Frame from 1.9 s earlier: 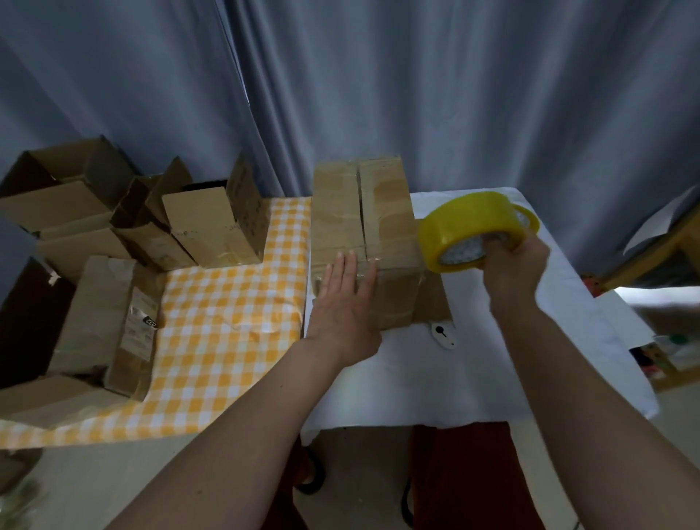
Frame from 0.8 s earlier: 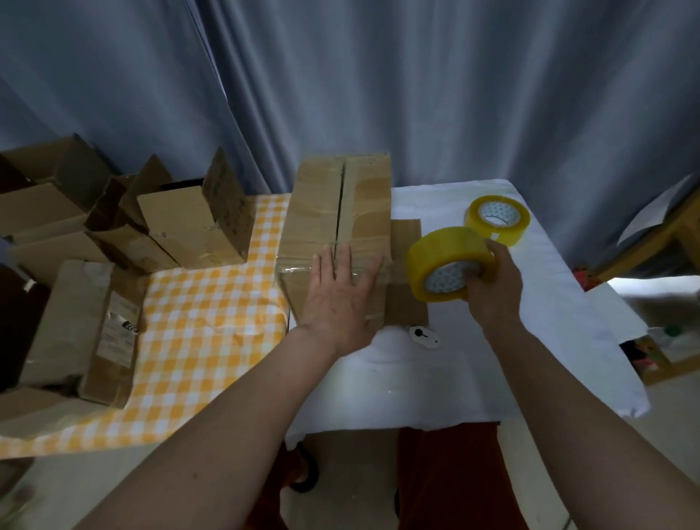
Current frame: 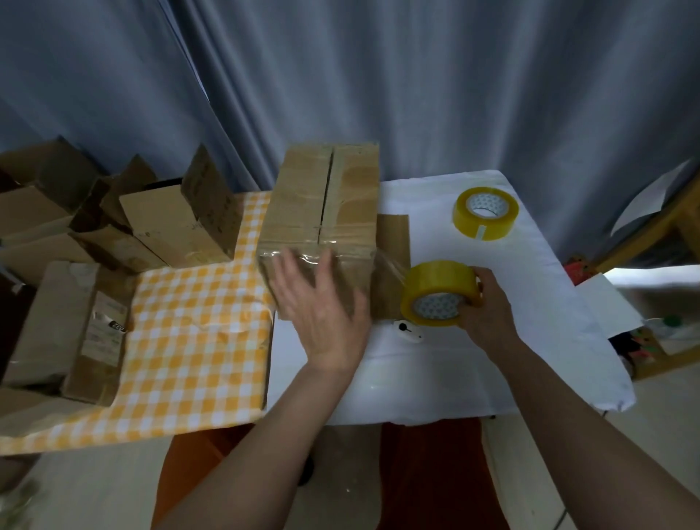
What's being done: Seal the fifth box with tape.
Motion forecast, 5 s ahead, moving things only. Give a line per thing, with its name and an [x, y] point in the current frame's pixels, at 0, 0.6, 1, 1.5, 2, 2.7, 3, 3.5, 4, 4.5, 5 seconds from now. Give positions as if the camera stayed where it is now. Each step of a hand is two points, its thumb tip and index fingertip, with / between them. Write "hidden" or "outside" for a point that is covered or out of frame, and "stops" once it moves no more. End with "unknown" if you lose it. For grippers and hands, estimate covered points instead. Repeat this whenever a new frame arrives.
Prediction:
closed cardboard box: [325, 229] [359, 223] [349, 218] [349, 218] [349, 218] [349, 218] [349, 218] [345, 214] stops
yellow packing tape roll: [441, 293] [392, 315] [366, 326] [354, 329] [319, 336] [323, 340] [310, 338] [337, 323] [297, 326] [304, 330] [296, 334]
small white box cutter: [408, 331] [408, 331] [408, 331] [408, 331] [393, 340] [376, 350] [369, 354] [356, 244] [319, 246] [307, 270] [322, 261]
left hand: [360, 287]/[329, 249] [343, 259]/[354, 222] [332, 281]/[316, 295] [342, 295]/[334, 304] [321, 291]/[328, 301] [326, 295]/[329, 306] [314, 293]/[320, 301] [329, 287]/[331, 285] [300, 287]/[297, 283] [305, 284]/[304, 291] [302, 290]/[300, 297]
right hand: [460, 306]/[464, 272] [408, 327]/[414, 300] [372, 341]/[388, 307] [340, 366]/[367, 326] [383, 348]/[377, 348] [362, 350]/[364, 352] [365, 360]/[373, 357] [354, 247]/[359, 243] [314, 246]/[321, 244] [315, 274]/[308, 263] [329, 258]/[320, 255]

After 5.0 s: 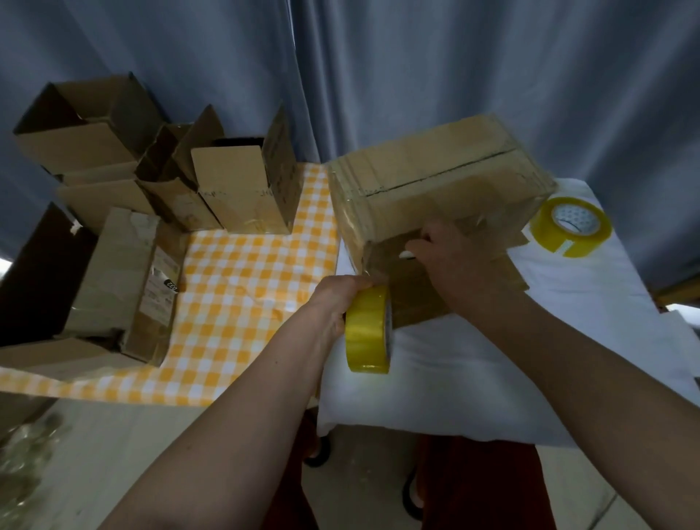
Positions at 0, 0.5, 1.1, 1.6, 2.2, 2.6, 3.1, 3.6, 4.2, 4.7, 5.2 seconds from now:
yellow packing tape roll: [369, 329] [379, 350] [415, 386] [414, 422] [421, 442] [418, 437] [418, 433] [446, 439] [552, 385] [513, 386] [513, 386]
small white box cutter: [408, 255] [444, 316] hidden hidden hidden hidden hidden hidden [460, 343] stops
left hand: [383, 282]/[376, 289] [380, 304]/[382, 306] [403, 328]/[411, 330] [416, 382]/[389, 321] [409, 385]/[418, 354] [404, 374]/[411, 372] [401, 359]/[408, 360] [428, 371]/[431, 371] [395, 345]/[382, 307] [346, 153]/[336, 136] [368, 189]/[344, 166]
right hand: [423, 254]/[410, 249] [442, 315]/[457, 314] [410, 317]/[413, 328] [420, 343]/[417, 359] [418, 353]/[411, 364] [413, 351]/[399, 359] [442, 349]/[495, 290] [438, 377]/[443, 383] [499, 376]/[492, 339] [386, 221]/[397, 177] [370, 238]/[379, 202]

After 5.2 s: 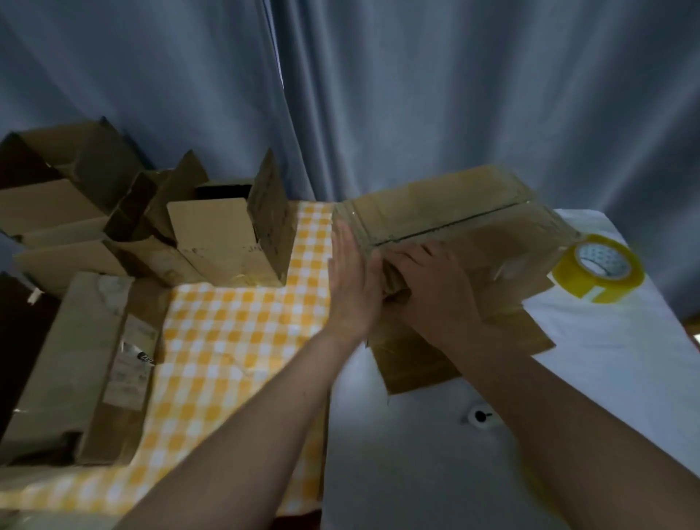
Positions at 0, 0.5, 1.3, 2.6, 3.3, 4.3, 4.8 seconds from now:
closed cardboard box: [451, 260] [452, 258] [457, 259] [384, 323] [370, 409] [416, 429] [414, 412]
yellow packing tape roll: [541, 486] [541, 486] [541, 486] [541, 486] [541, 486] [541, 486] [598, 486]
left hand: [372, 247]/[343, 218] [359, 228]/[320, 215] [362, 249]/[356, 227] [165, 136]/[193, 162] [304, 425]/[276, 375] [437, 481]/[424, 402] [432, 463]/[424, 385]
right hand: [376, 304]/[385, 260] [381, 311]/[387, 261] [396, 304]/[392, 265] [509, 445]/[588, 298] [471, 437]/[480, 436] [546, 424]/[526, 414] [595, 519]/[580, 475]

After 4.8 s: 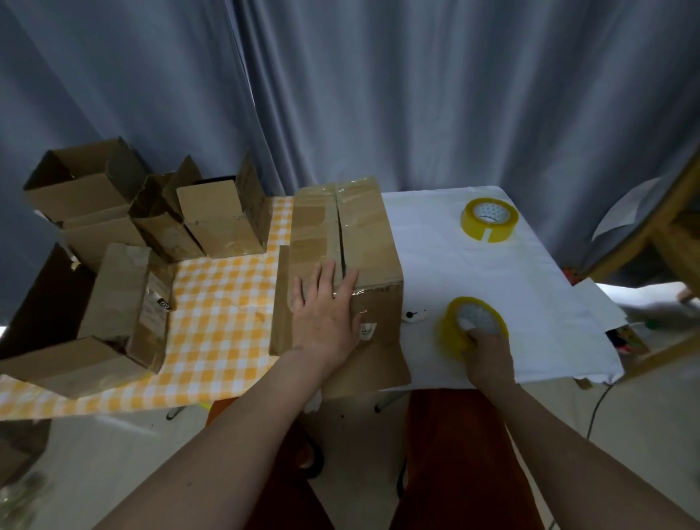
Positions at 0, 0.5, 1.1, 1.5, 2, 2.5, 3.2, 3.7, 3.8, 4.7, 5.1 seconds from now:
yellow packing tape roll: [472, 329] [430, 229] [377, 253] [355, 243] [404, 267] [428, 303] [424, 271] [417, 269] [422, 267] [465, 269] [456, 284]
left hand: [362, 309]/[351, 260] [394, 273]/[350, 213] [341, 259]/[338, 253] [292, 254]/[299, 258] [263, 292]/[268, 293] [256, 312]/[260, 325] [270, 298]/[281, 309] [284, 300]/[290, 310] [294, 311]/[271, 321] [371, 329]/[327, 262] [368, 329]/[331, 263]
right hand: [472, 348]/[466, 330] [431, 272]/[437, 247] [381, 279]/[380, 247] [359, 281]/[387, 198] [428, 269]/[431, 234] [459, 300]/[455, 272] [465, 266]/[448, 231] [452, 258]/[441, 227] [454, 258]/[443, 225] [491, 257]/[486, 244] [481, 281]/[478, 270]

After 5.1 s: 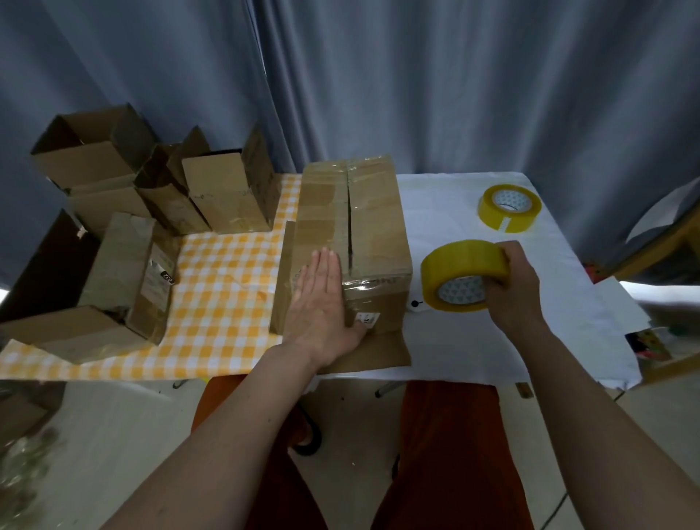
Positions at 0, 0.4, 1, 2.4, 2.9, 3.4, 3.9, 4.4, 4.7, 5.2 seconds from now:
closed cardboard box: [352, 256] [353, 248] [353, 199] [363, 194] [363, 194] [361, 194] [362, 193] [362, 198] stops
yellow packing tape roll: [465, 275] [444, 302] [347, 282] [376, 320] [374, 320] [370, 318] [371, 316] [366, 316] [354, 313] [382, 326]
small white box cutter: [418, 305] [418, 305] [418, 305] [419, 307] [351, 271] [386, 258] [401, 292] [407, 290] stops
left hand: [367, 316]/[332, 245] [351, 279]/[374, 235] [324, 238]/[311, 218] [353, 276]/[334, 276] [353, 284]/[357, 284] [351, 285]/[349, 287] [351, 283]/[349, 281] [348, 293]/[347, 291] [364, 288]/[363, 287] [373, 286]/[380, 284]
right hand: [492, 273]/[489, 262] [459, 312]/[467, 307] [349, 302]/[369, 279] [414, 307]/[411, 304] [353, 262]/[352, 265] [390, 259]/[381, 258] [396, 272]/[400, 263] [336, 250]/[325, 219] [379, 277]/[357, 263] [389, 295]/[391, 298]

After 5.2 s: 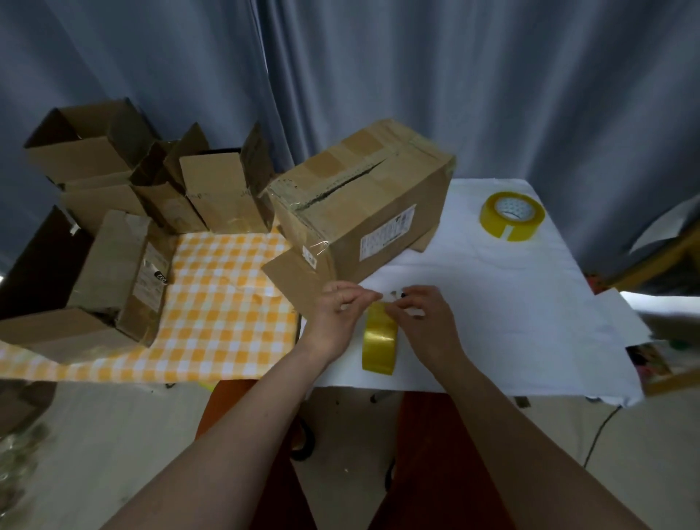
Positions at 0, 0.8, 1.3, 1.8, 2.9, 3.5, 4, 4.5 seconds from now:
closed cardboard box: [361, 208] [361, 208] [361, 208] [361, 208] [361, 208] [360, 204] [334, 243] [334, 267]
yellow packing tape roll: [380, 339] [378, 346] [378, 346] [379, 347] [469, 335] [467, 327] stops
left hand: [371, 295]/[378, 293] [365, 299]/[360, 276] [371, 310]/[375, 304] [372, 308]/[375, 305] [331, 310]/[341, 302] [279, 177]/[276, 175] [267, 237]/[277, 252] [294, 300]/[290, 266]
right hand: [388, 305]/[390, 308] [393, 293]/[391, 309] [390, 292]/[393, 317] [391, 310]/[390, 306] [470, 349]/[458, 331] [366, 220]/[386, 215] [391, 213]/[385, 206] [362, 282]/[365, 252]

